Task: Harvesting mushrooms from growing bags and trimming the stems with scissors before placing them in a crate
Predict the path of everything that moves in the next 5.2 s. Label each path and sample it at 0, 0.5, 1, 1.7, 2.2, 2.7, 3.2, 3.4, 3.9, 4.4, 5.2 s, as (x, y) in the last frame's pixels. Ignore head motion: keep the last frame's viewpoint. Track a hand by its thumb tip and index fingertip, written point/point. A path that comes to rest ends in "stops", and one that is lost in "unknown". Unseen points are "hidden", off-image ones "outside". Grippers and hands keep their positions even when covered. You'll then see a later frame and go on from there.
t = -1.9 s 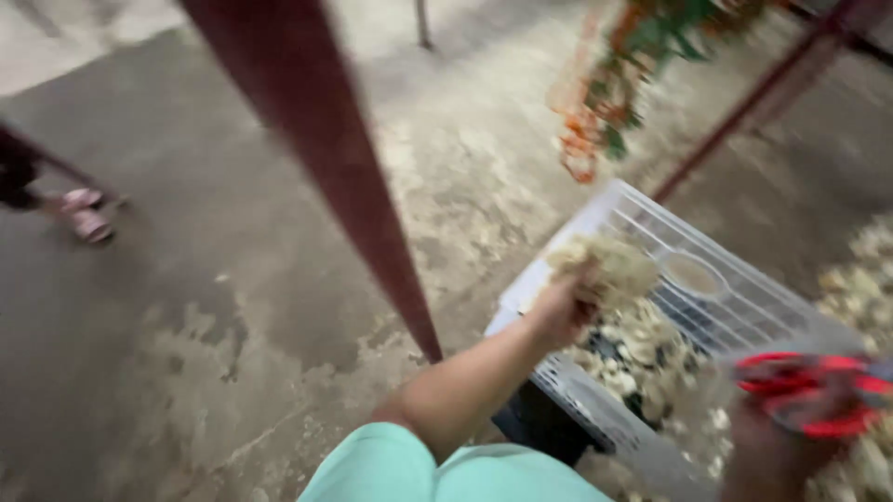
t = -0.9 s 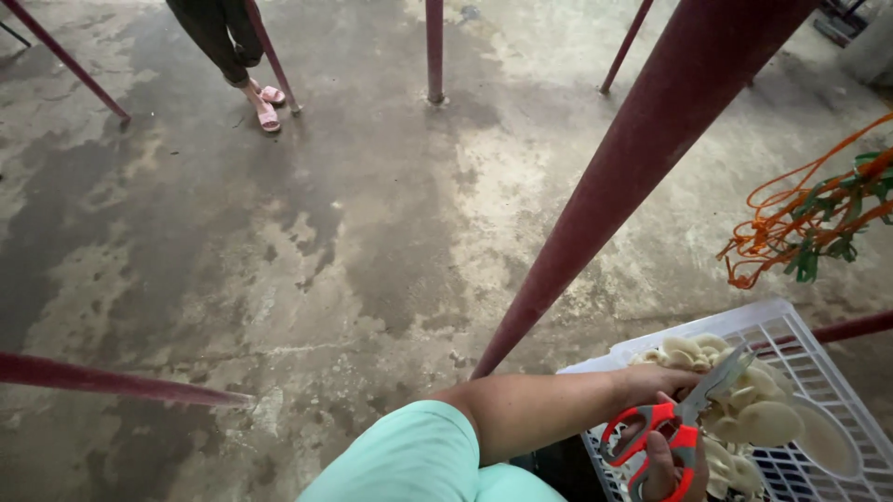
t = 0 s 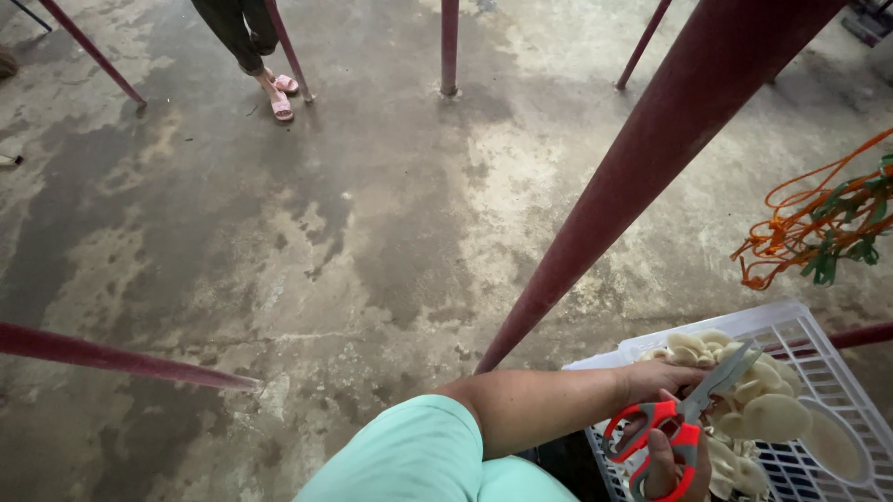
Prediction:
red and grey scissors: (685, 411) (683, 417) (738, 463) (712, 499) (720, 493) (731, 480) (723, 500) (716, 490) (739, 491) (747, 490) outside
cream oyster mushroom cluster: (735, 382) (733, 384) (724, 381) (780, 379) (771, 394) (773, 388) (789, 389) (799, 384) (797, 383) (811, 392) (840, 408)
left hand: (717, 373)/(723, 376) (715, 375)/(722, 379) (714, 385)/(720, 391) (755, 362)/(750, 377) (769, 382)/(760, 393) (764, 381)/(753, 387) (771, 375)/(766, 388) (772, 374)/(766, 384) (775, 376)/(771, 390) (786, 378)/(776, 393) (811, 404)/(787, 401)
right hand: (655, 427)/(667, 391) (656, 432)/(666, 395) (719, 460)/(718, 462) outside/(721, 491) (690, 496)/(732, 483) (698, 488)/(745, 476) (692, 496)/(728, 486) (694, 498)/(719, 483) outside/(727, 485) outside/(734, 493) outside

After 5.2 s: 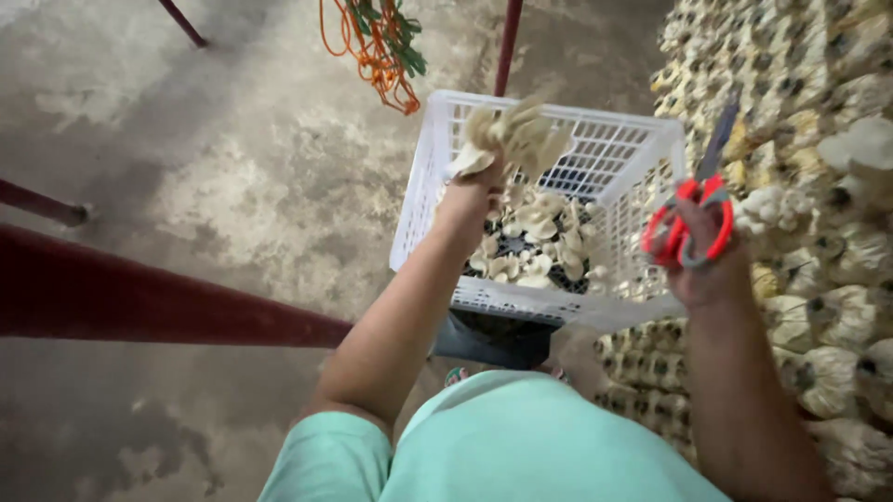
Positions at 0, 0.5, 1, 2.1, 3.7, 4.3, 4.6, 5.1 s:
red and grey scissors: (702, 187) (543, 80) (802, 117) (594, 170) (571, 187) (605, 147) (607, 149) (597, 161)
cream oyster mushroom cluster: (512, 139) (488, 183) (487, 178) (487, 185) (529, 150) (553, 152) (556, 157) (547, 163)
left hand: (500, 158)/(495, 168) (488, 195)/(484, 200) (480, 182)/(480, 192) (480, 181)/(480, 185) (521, 163)/(532, 177) (530, 168)/(536, 177) (536, 165)/(546, 172) (525, 180)/(529, 190)
right hand: (675, 206)/(674, 204) (556, 86)/(538, 72) (785, 73)/(807, 106) (570, 191)/(589, 157) (581, 176)/(581, 193) (607, 147)/(579, 138) (598, 154)/(576, 146) (595, 153)/(569, 169)

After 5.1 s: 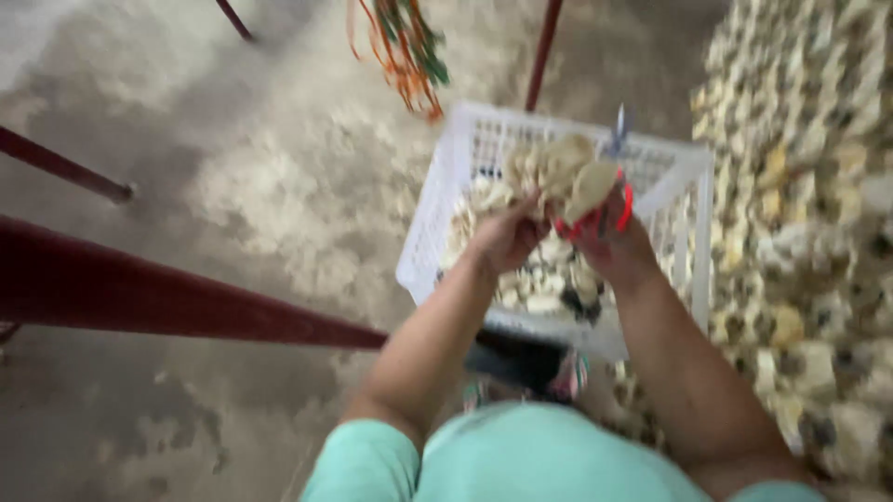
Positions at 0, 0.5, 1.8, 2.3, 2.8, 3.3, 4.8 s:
red and grey scissors: (611, 179) (553, 281) (554, 264) (560, 266) (556, 257) (554, 258) (570, 264)
cream oyster mushroom cluster: (561, 177) (537, 161) (539, 150) stops
left hand: (538, 193)/(541, 203) (523, 178)/(525, 178) (519, 174)/(528, 174) (510, 172)/(522, 176) (508, 170)/(525, 178) (511, 173)/(527, 178) (506, 168)/(520, 175)
right hand: (610, 170)/(582, 185) (556, 311)/(555, 269) (550, 283)/(546, 267) (566, 281)/(551, 264) (562, 268)/(547, 256) (552, 271)/(543, 256) (585, 272)/(553, 264)

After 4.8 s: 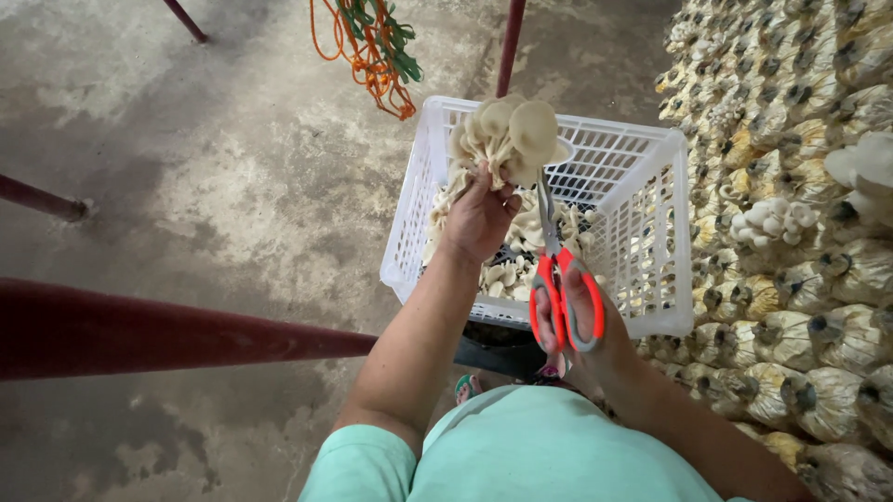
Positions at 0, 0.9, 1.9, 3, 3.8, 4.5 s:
red and grey scissors: (554, 259) (580, 266) (568, 260) (604, 250) (609, 257) (600, 255)
cream oyster mushroom cluster: (508, 141) (538, 162) (527, 153) (549, 180) (549, 184) (544, 176)
left hand: (483, 163)/(497, 169) (517, 166)/(513, 178) (502, 166)/(500, 184) (518, 187)/(522, 196) (520, 186)/(525, 194) (525, 186)/(532, 185)
right hand: (570, 267)/(536, 259) (564, 293)/(574, 243) (558, 295)/(569, 249) (609, 294)/(608, 234) (623, 294)/(612, 239) (597, 299)/(603, 243)

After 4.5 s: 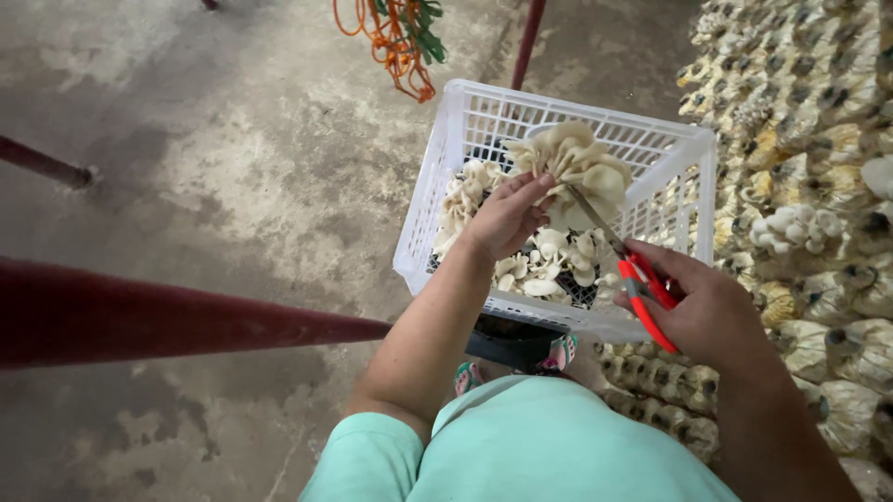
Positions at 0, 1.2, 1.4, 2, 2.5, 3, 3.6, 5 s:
red and grey scissors: (625, 258) (565, 244) (563, 250) (554, 260) (557, 273) (541, 279) (548, 287) (570, 288)
cream oyster mushroom cluster: (571, 172) (521, 180) (518, 182) (512, 182) (510, 195) (500, 198) (495, 185) (528, 214)
left hand: (550, 181)/(557, 181) (508, 183)/(510, 188) (505, 186)/(508, 196) (499, 191)/(499, 196) (492, 195)/(494, 198) (483, 201)/(479, 212) (476, 190)/(469, 209) (507, 218)/(493, 231)
right hand: (619, 303)/(629, 246) (571, 281)/(566, 233) (566, 282)/(565, 239) (549, 291)/(552, 250) (555, 295)/(547, 253) (535, 308)/(534, 261) (537, 313)/(538, 271) (578, 329)/(568, 275)

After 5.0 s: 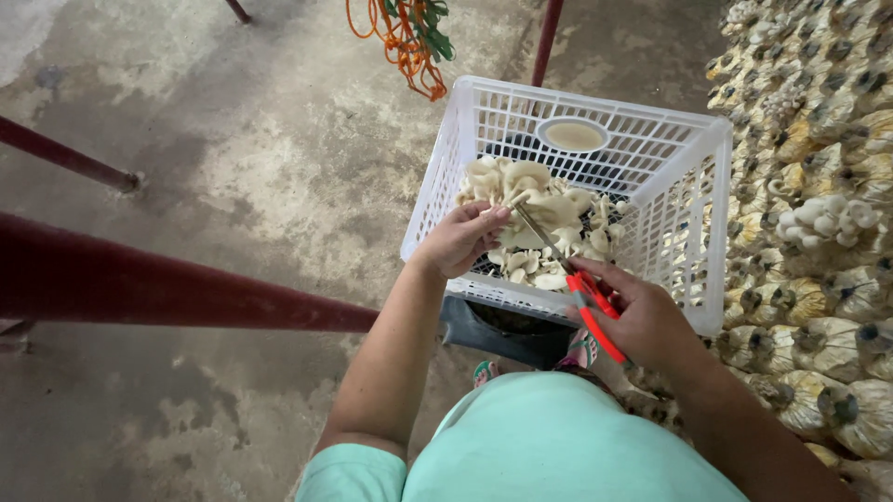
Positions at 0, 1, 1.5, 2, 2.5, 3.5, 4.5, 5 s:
red and grey scissors: (572, 276) (608, 255) (580, 281) (593, 271) (587, 267) (578, 267) (598, 264) (586, 278)
cream oyster mushroom cluster: (530, 204) (522, 199) (536, 219) (546, 208) (541, 209) (535, 219) (571, 197) (572, 202)
left hand: (510, 208)/(497, 220) (509, 207)/(514, 210) (523, 227)/(512, 217) (535, 232)/(527, 226) (521, 240)/(520, 228) (513, 241)/(515, 226) (541, 193)/(538, 202) (544, 196)/(531, 210)
right hand: (580, 317)/(570, 263) (614, 276)/(602, 269) (577, 309)/(576, 271) (596, 294)/(586, 279) (591, 279)/(582, 287) (591, 267)/(566, 286) (615, 276)/(581, 266) (586, 299)/(580, 277)

